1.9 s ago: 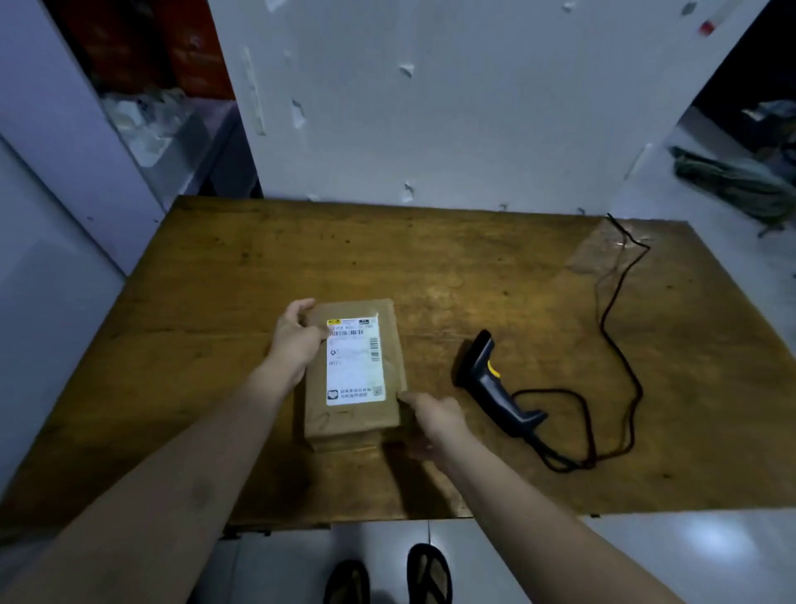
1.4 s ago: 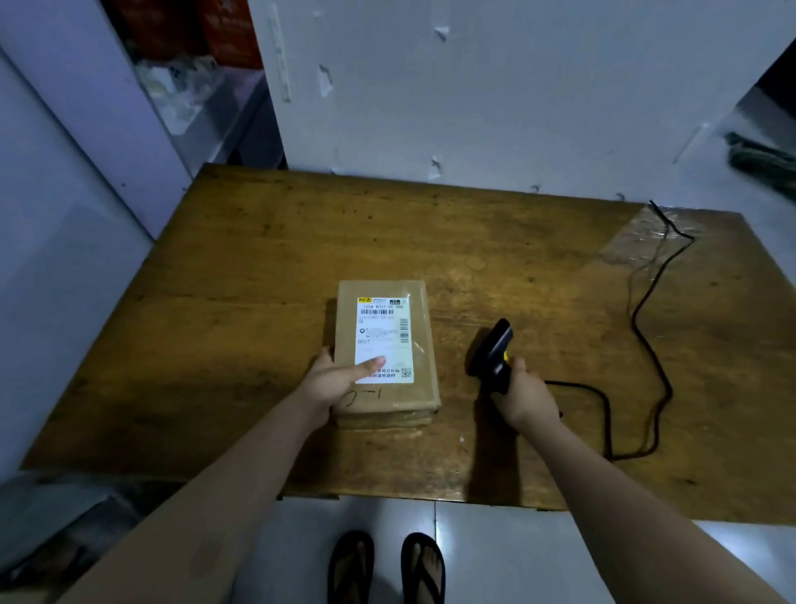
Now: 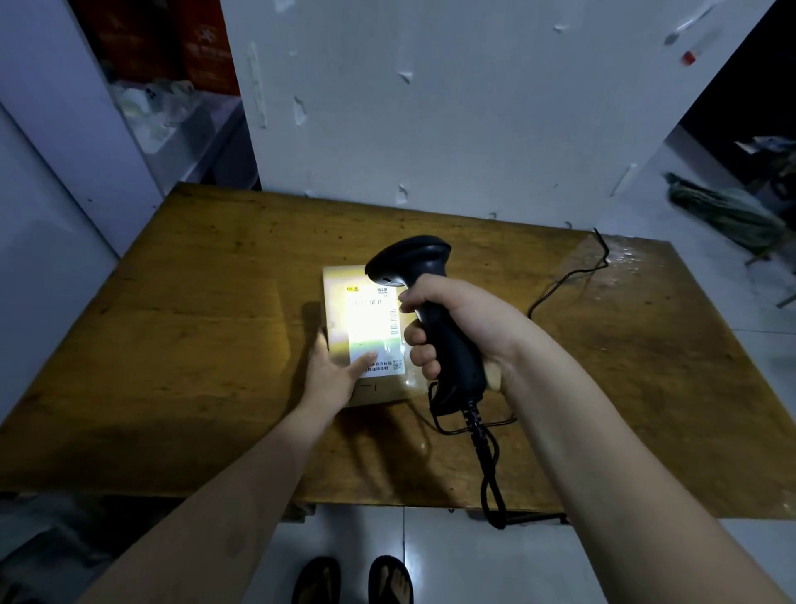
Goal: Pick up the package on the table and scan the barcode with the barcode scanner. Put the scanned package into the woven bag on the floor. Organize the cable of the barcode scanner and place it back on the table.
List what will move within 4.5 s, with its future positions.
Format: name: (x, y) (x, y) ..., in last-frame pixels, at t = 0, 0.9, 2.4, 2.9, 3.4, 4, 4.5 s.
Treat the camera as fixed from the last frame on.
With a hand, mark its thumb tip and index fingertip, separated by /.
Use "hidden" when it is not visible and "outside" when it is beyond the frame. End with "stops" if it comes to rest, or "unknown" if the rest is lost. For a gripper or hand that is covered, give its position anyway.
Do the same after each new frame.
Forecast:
cardboard box with white shipping label: (371, 333) (332, 337) outside outside outside hidden hidden
black corded barcode scanner: (435, 314) (446, 338) hidden hidden hidden (442, 377) (442, 377)
left hand: (384, 349)/(338, 328) (334, 360)/(305, 333) outside outside outside outside (400, 352)/(415, 320)
right hand: (395, 303)/(405, 313) (429, 346)/(442, 337) outside outside outside outside (513, 369)/(507, 357)

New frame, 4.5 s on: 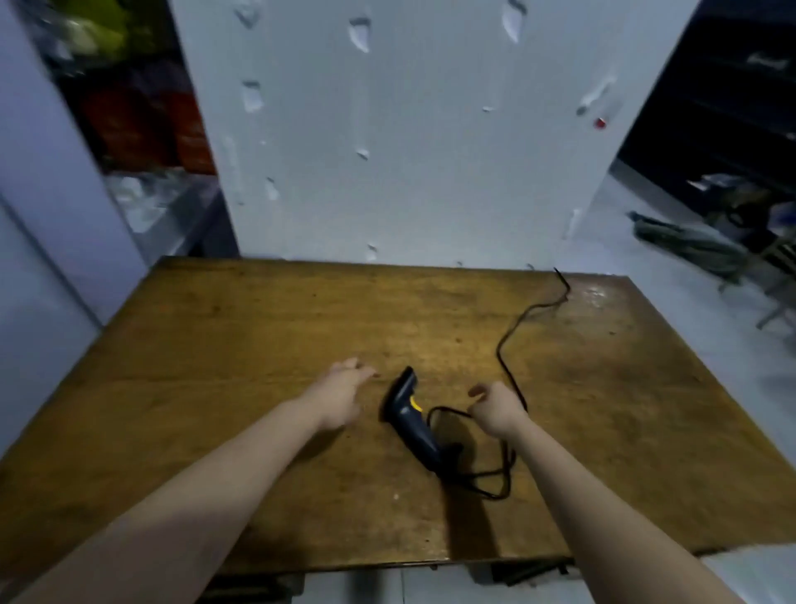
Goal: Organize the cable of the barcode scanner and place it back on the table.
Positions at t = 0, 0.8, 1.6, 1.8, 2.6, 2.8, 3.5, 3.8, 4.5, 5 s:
black corded barcode scanner: (412, 423) (423, 347) (603, 323) (598, 315) (606, 297) (581, 267) (529, 301) (591, 325) (580, 289) (587, 336)
left hand: (362, 399)/(376, 366) (446, 358)/(441, 347) (639, 292)/(640, 309) (645, 294)/(643, 310) (655, 298)/(640, 304) (641, 247)/(615, 252) (548, 324)/(532, 303) (607, 348)/(598, 323) (607, 288)/(595, 270) (602, 346)/(607, 341)
right hand: (474, 406)/(470, 396) (503, 391)/(511, 378) (600, 303)/(585, 288) (594, 318)/(588, 324) (621, 271)/(632, 287) (600, 296)/(582, 295) (620, 282)/(617, 277) (598, 267)/(602, 264) (612, 324)/(616, 336) (621, 302)/(636, 289)

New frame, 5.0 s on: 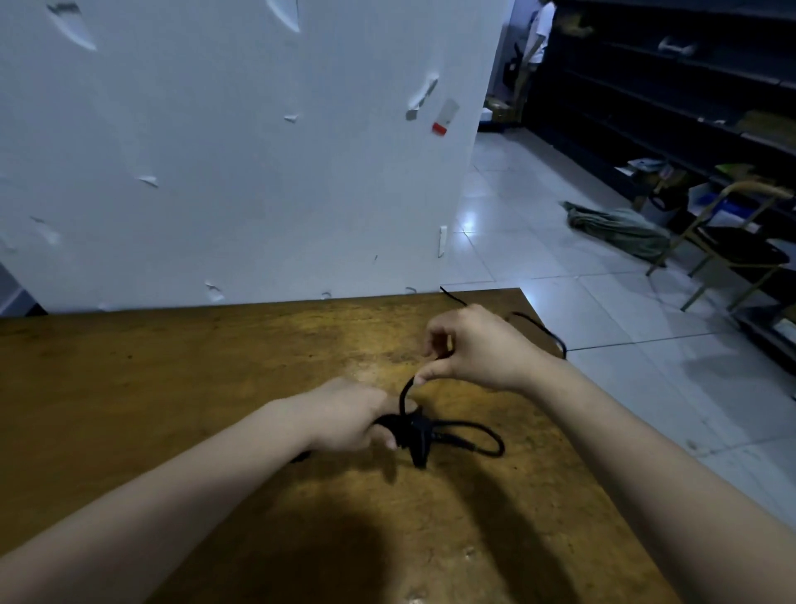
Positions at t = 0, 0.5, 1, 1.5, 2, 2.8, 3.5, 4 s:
black corded barcode scanner: (377, 430) (366, 402) (323, 334) (349, 404) (343, 368) (326, 349) (433, 354) (456, 310)
left hand: (400, 438)/(416, 425) (395, 383)/(391, 337) (352, 316)/(337, 294) (399, 418)/(415, 389) (379, 296)/(374, 323) (367, 322)/(344, 297) (477, 370)/(478, 352) (467, 330)/(476, 299)
right hand: (409, 384)/(432, 362) (394, 412)/(381, 412) (440, 418)/(426, 421) (390, 327)/(391, 304) (400, 336)/(400, 353) (424, 351)/(402, 344) (469, 324)/(488, 318) (486, 319)/(466, 321)

